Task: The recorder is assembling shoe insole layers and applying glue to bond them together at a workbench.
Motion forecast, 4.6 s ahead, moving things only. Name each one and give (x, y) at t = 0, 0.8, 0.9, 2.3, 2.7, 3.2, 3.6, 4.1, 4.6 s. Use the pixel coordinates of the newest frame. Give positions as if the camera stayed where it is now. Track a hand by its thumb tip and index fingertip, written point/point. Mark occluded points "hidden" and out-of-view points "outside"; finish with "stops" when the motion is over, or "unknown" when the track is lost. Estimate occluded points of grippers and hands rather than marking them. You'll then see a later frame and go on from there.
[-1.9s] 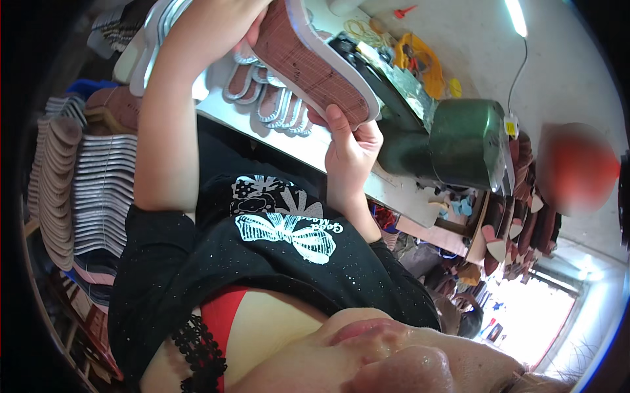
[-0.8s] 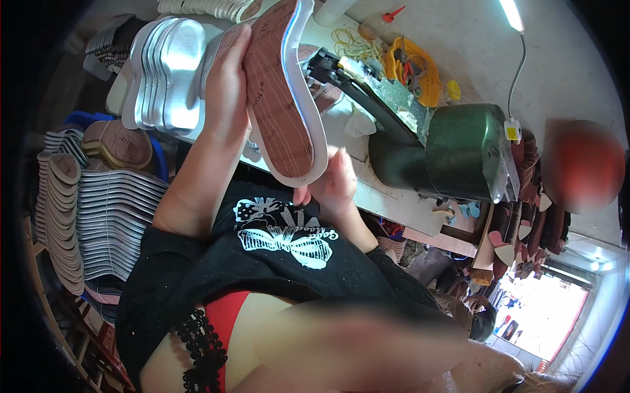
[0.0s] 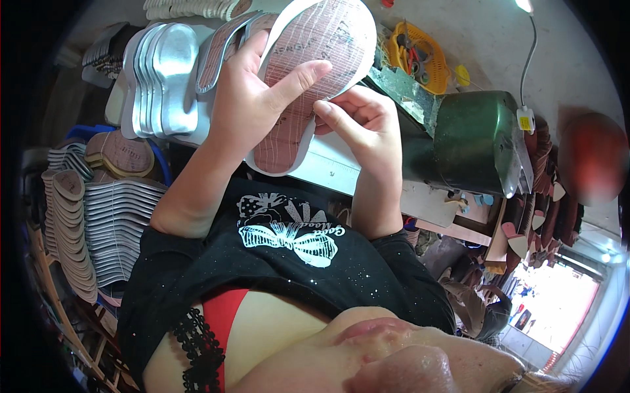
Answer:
pink insole with silver-wrapped edge: (300, 84) (299, 72) (298, 80) (332, 58) (332, 52) (318, 44) (310, 43) (291, 50) (296, 93)
left hand: (327, 71)/(311, 42) (327, 62)/(297, 29) (326, 58)/(300, 29) (334, 18)/(317, 16) (343, 49)/(342, 38) (336, 45)/(322, 35) (332, 44)/(315, 39) (331, 50)/(309, 50) (347, 61)/(322, 71)
right hand: (320, 109)/(316, 104) (309, 100)/(303, 103) (310, 98)/(305, 102) (336, 81)/(315, 79) (346, 65)/(321, 59) (355, 61)/(320, 59) (359, 63)/(325, 61) (355, 65)/(330, 62) (352, 67)/(333, 69)

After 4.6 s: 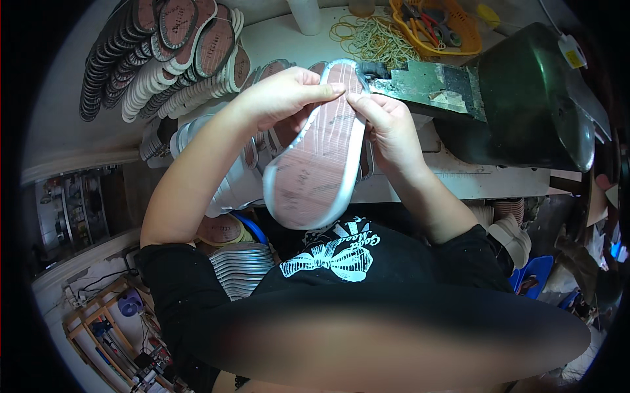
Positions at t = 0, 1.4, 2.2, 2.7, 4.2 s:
pink insole with silver-wrapped edge: (320, 147) (334, 96) (321, 77) (303, 114) (302, 131)
left hand: (348, 89)/(334, 110) (335, 67)/(319, 65) (331, 66)/(320, 62) (330, 86)/(318, 98) (295, 93)/(313, 87)
right hand: (357, 93)/(341, 103) (333, 144)/(323, 143) (346, 93)/(327, 105) (359, 94)/(344, 108) (323, 149)/(329, 151)

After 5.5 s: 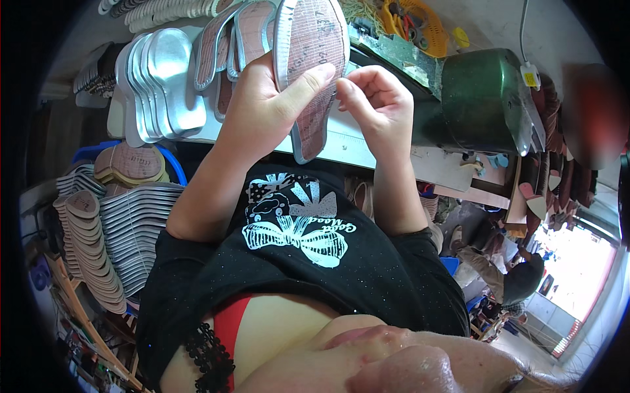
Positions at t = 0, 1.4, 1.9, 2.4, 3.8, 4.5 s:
pink insole with silver-wrapped edge: (310, 74) (328, 32) (228, 50) (211, 47) (239, 97) (250, 111)
left hand: (326, 69)/(325, 65) outside (196, 18)/outside (135, 42)/(204, 31) (220, 132)/(245, 82) (236, 113)/(276, 71)
right hand: (343, 85)/(343, 85) (340, 50)/(319, 60) (257, 30)/(255, 92) (230, 84)/(241, 61) (285, 121)/(282, 100) (287, 149)/(286, 129)

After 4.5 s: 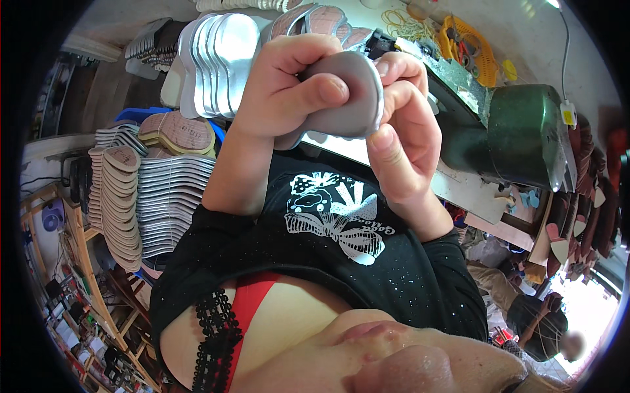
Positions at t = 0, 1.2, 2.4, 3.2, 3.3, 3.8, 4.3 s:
pink insole with silver-wrapped edge: (337, 98) (352, 92) (407, 66) (385, 41) (390, 41) (392, 34) (388, 33)
left hand: (330, 94)/(357, 71) (366, 104)/(354, 80) (392, 74)/(414, 50) (397, 39)/(378, 23) (410, 37)/(396, 19) (399, 37)/(393, 27) (394, 32)/(381, 27)
right hand: (366, 137)/(365, 121) (398, 126)/(401, 115) (426, 86)/(409, 61) (389, 65)/(355, 61) (390, 68)/(356, 64) (398, 59)/(368, 50) (407, 53)/(373, 51)

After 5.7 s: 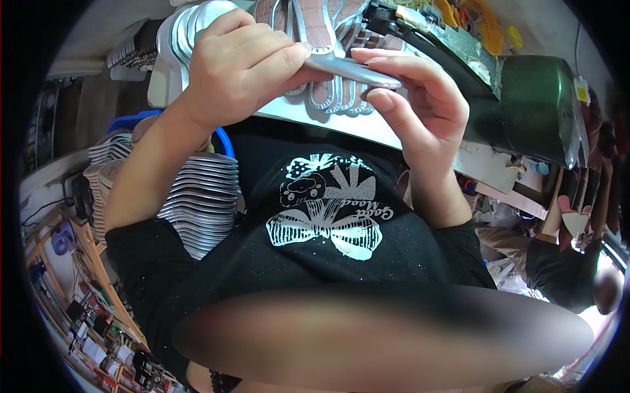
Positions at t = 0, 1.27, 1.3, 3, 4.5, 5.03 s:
pink insole with silver-wrapped edge: (330, 67) (383, 91) (382, 93) (193, 64) (330, 87) (336, 88)
glue bottle with blue cap: hidden hidden hidden outside (268, 18) (261, 21)
left hand: (305, 75)/(306, 51) (409, 142)/(387, 53) (410, 144)/(386, 53) (105, 73)/(159, 39) (261, 16)/(315, 32) (269, 13)/(326, 30)
right hand: (366, 97)/(373, 63) (420, 127)/(414, 64) (420, 129)/(410, 67) outside (396, 40)/outside (398, 36)/outside

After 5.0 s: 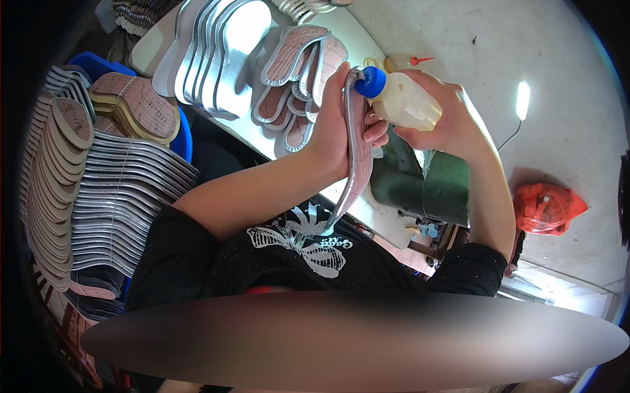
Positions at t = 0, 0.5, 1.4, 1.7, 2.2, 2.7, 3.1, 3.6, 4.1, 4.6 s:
pink insole with silver-wrapped edge: (356, 147) (355, 146) (351, 140) (350, 134) (338, 116) (337, 110) (347, 133) (359, 162) (354, 165) (372, 166)
glue bottle with blue cap: (402, 100) (400, 95) (393, 84) (396, 75) (397, 31) (388, 46) stops
left hand: (341, 64)/(372, 105) (336, 65)/(382, 100) (328, 57)/(379, 90) (327, 53)/(365, 89) (301, 39)/(340, 72) (301, 36)/(337, 69) (311, 53)/(375, 78) (334, 73)/(395, 88) (339, 77)/(369, 114) (382, 111)/(373, 136)
right hand: (408, 131)/(400, 80) (411, 129)/(397, 75) (408, 124)/(393, 70) (399, 111)/(395, 62) (391, 35)/(409, 34) (375, 42)/(384, 57) (379, 114)/(389, 51) (378, 138)/(397, 81) (361, 172)/(369, 125) (399, 167)/(408, 150)

